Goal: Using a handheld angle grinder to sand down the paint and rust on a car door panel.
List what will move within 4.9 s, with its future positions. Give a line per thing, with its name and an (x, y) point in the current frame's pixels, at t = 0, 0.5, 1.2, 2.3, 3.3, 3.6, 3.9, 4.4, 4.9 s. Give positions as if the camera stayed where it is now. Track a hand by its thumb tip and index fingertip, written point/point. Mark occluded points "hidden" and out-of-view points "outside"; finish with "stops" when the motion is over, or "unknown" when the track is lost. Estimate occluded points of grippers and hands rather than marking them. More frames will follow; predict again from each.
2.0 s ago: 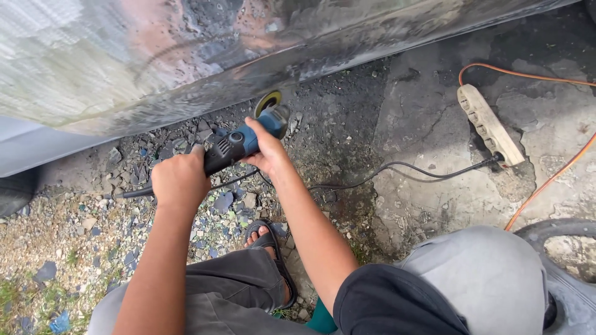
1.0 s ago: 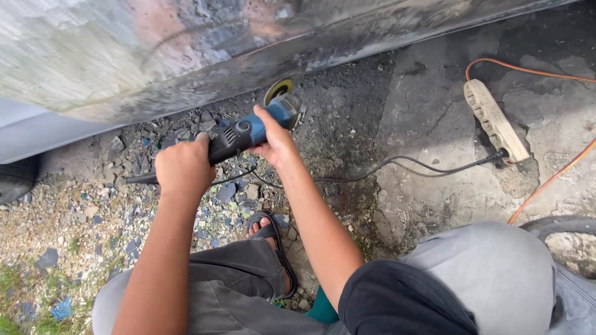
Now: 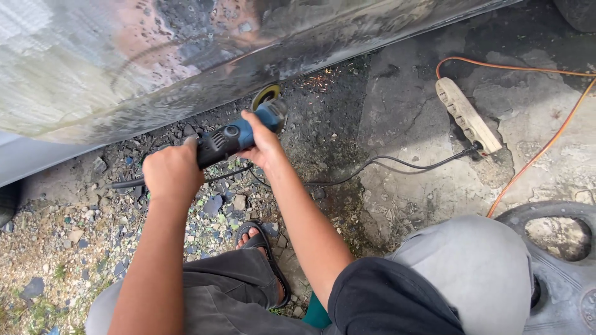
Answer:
blue and black angle grinder: (237, 136) (242, 134) (254, 127) (227, 139) (225, 159) (236, 157) (240, 163) stops
left hand: (190, 166)/(191, 155) (198, 166)/(195, 155) (209, 155)/(208, 145) (187, 174)/(183, 164) (201, 213)/(191, 203) (218, 209)/(206, 198) (229, 212)/(217, 199) (235, 216)/(222, 204) (238, 215)/(223, 203)
right hand: (242, 110)/(246, 125) (247, 108)/(249, 125) (262, 103)/(263, 119) (232, 115)/(238, 133) (211, 142)/(237, 154) (218, 142)/(245, 151) (226, 150)/(249, 155) (222, 154)/(243, 156) (217, 155)/(243, 154)

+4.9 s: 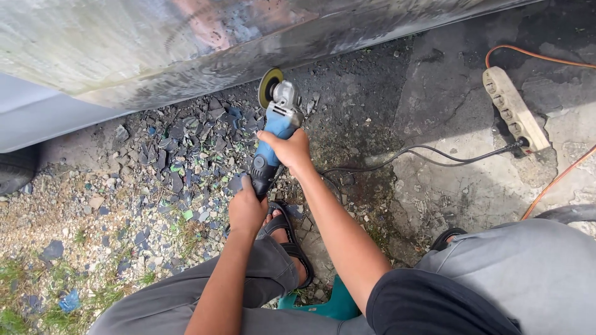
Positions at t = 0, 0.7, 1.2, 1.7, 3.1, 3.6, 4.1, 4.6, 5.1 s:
blue and black angle grinder: (270, 144) (280, 141) (253, 122) (256, 116) (239, 121) (237, 121) (237, 119) (237, 118) (292, 102)
left hand: (265, 197)/(250, 183) (270, 194)/(257, 181) (209, 150)/(212, 127) (215, 141)/(217, 121) (198, 154)/(198, 131) (197, 156)/(196, 131) (193, 150)/(194, 129) (191, 152)/(193, 130) (242, 133)/(244, 112)
right hand: (254, 133)/(276, 134) (267, 127)/(288, 129) (258, 103)/(270, 115) (262, 93)/(278, 111) (242, 100)/(261, 118) (242, 100)/(259, 118) (245, 99)/(256, 118) (247, 96)/(257, 117) (311, 78)/(314, 99)

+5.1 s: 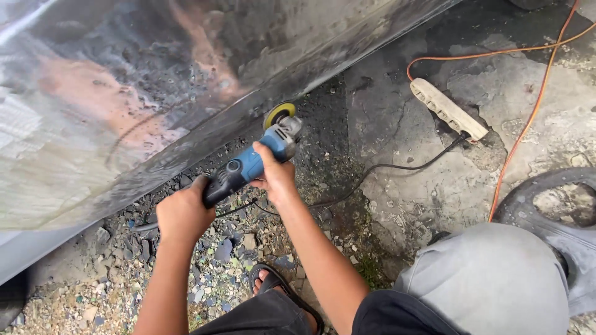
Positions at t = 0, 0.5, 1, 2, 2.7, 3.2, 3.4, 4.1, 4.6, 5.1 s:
blue and black angle grinder: (247, 165) (267, 146) (286, 147) (313, 127) (308, 128) stops
left hand: (209, 206)/(207, 186) (227, 191)/(221, 173) (257, 197)/(250, 173) (284, 173)/(276, 153) (276, 172)/(273, 151) (273, 174)/(269, 152) (269, 175)/(266, 154) (269, 175)/(264, 153) (267, 180)/(264, 159) (271, 179)/(268, 156)
right hand: (254, 142)/(267, 156) (278, 122)/(282, 145) (291, 127)/(300, 134) (319, 97)/(329, 110) (317, 100)/(326, 112) (313, 100)/(324, 111) (310, 102)/(320, 115) (310, 98)/(321, 110) (305, 103)/(319, 117) (309, 100)/(325, 115)

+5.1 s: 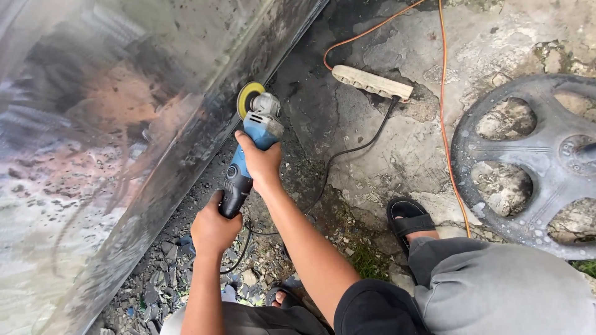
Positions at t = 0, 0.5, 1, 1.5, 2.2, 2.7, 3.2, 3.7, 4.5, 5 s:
blue and black angle grinder: (245, 156) (254, 140) (254, 143) (251, 146) (252, 146) (254, 145) (254, 145) (255, 143) (259, 136) (261, 133)
left hand: (235, 215)/(226, 195) (242, 199)/(233, 179) (245, 202)/(233, 181) (241, 202)/(230, 183) (243, 201)/(231, 183) (244, 202)/(235, 184) (242, 199)/(234, 181) (242, 197)/(234, 179) (244, 188)/(236, 171) (248, 187)/(240, 169)
right hand: (233, 132)/(259, 137) (242, 113)/(267, 119) (245, 115)/(272, 122) (243, 116)/(267, 122) (244, 119)/(266, 129) (246, 120)/(267, 127) (245, 121)/(265, 129) (246, 118)/(267, 128) (252, 111)/(271, 120) (256, 108)/(275, 117)

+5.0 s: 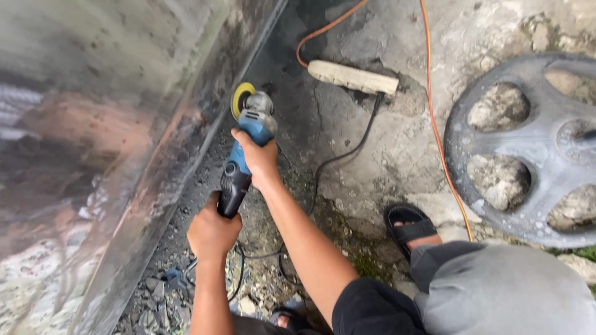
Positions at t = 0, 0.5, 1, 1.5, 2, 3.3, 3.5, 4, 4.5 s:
blue and black angle grinder: (240, 154) (240, 155) (228, 223) (267, 271) (231, 232) (218, 180) (222, 177) (219, 180) (216, 190)
left hand: (233, 217)/(221, 196) (231, 216)/(219, 196) (230, 295)/(211, 277) outside (225, 333)/(200, 290) (200, 252)/(185, 243) (209, 249)/(193, 242) (204, 254)/(187, 239) (201, 262)/(184, 246)
right hand: (230, 130)/(254, 133) (230, 136)/(249, 135) (211, 217)/(221, 203) (258, 263)/(257, 252) (219, 214)/(232, 203) (211, 157)/(222, 163) (214, 156)/(225, 160) (209, 157)/(222, 162) (204, 166)/(221, 170)

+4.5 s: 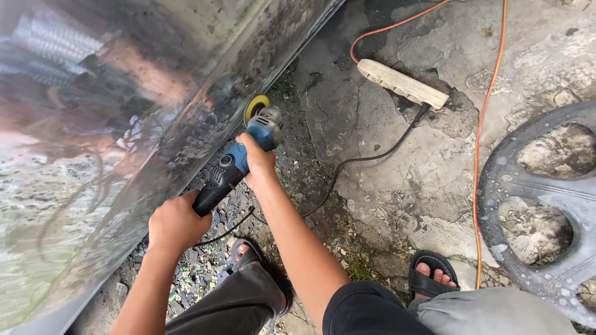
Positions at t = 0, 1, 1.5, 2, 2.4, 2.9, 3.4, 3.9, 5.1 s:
blue and black angle grinder: (237, 158) (238, 154) (256, 134) (247, 141) (249, 141) (246, 143) (252, 137) (257, 134) (256, 131)
left hand: (210, 216)/(201, 199) (208, 213)/(198, 194) (229, 189)/(218, 174) (221, 195)/(211, 185) (221, 194)/(209, 187) (220, 198)/(209, 183) (224, 191)/(214, 177) (230, 187)/(220, 177) (230, 182)/(221, 173)
right hand: (229, 134)/(247, 143) (232, 128)/(246, 135) (250, 109)/(264, 121) (244, 116)/(263, 128) (247, 121)/(261, 125) (241, 118)/(259, 129) (247, 112)/(264, 123) (252, 109)/(270, 123) (253, 106)/(271, 118)

